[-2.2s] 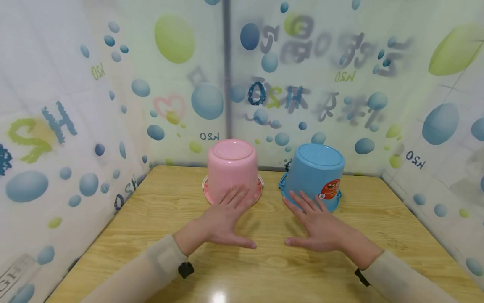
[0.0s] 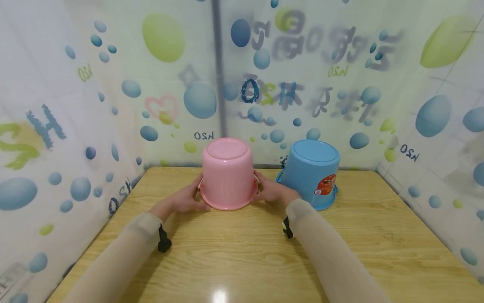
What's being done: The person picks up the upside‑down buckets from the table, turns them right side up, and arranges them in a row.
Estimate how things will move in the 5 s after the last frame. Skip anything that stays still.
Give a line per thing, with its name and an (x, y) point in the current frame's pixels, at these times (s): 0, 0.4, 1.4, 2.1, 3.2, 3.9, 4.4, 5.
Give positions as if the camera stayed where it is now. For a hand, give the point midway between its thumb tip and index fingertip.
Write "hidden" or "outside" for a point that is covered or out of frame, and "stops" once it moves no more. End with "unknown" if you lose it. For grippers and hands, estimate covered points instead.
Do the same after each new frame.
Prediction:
pink plastic bucket: (228, 173) (226, 173) (226, 165) (228, 151) (228, 155) (228, 164) (229, 177) (229, 177)
left hand: (203, 187) (201, 185) (198, 180) (195, 173) (194, 162) stops
right hand: (246, 183) (244, 184) (247, 178) (250, 172) (256, 159) (255, 161) (255, 161) (255, 157)

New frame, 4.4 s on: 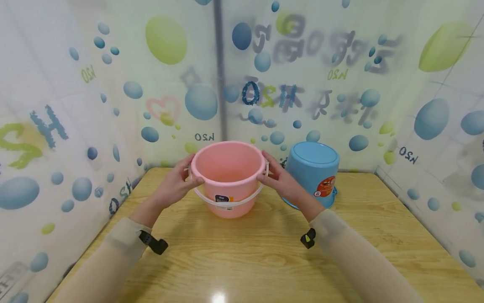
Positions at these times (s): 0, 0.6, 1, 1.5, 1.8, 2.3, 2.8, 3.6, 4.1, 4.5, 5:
pink plastic bucket: (229, 178) (229, 178) (227, 174) (225, 170) (224, 168) stops
left hand: (199, 164) (198, 162) (197, 158) (195, 155) (194, 153) (193, 153) (190, 151) (234, 178) (262, 198) (275, 193) (280, 188)
right hand: (256, 162) (255, 158) (252, 153) (250, 149) (249, 147) (248, 146) (249, 145) (267, 171) (296, 193) (330, 192) (330, 197)

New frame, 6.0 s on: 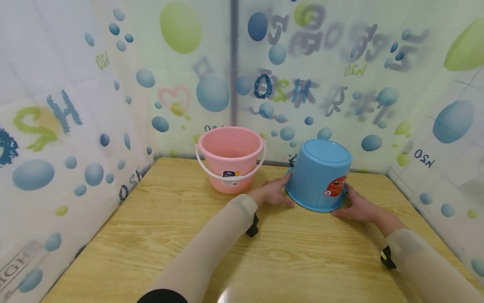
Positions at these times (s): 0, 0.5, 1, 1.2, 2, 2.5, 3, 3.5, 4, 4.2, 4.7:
blue plastic bucket: (318, 176) (319, 173) (321, 161) (322, 156) (322, 166) (320, 162) (317, 167) (317, 174) (316, 178) (315, 178) (315, 172)
left hand: (289, 186) (290, 181) (291, 176) (293, 174) (290, 164) (286, 159) (283, 158) (284, 156) (286, 156) (287, 156) (287, 152)
right hand: (334, 196) (335, 193) (340, 182) (341, 178) (348, 169) (349, 168) (345, 171) (349, 164) (347, 166) (347, 165) (345, 159)

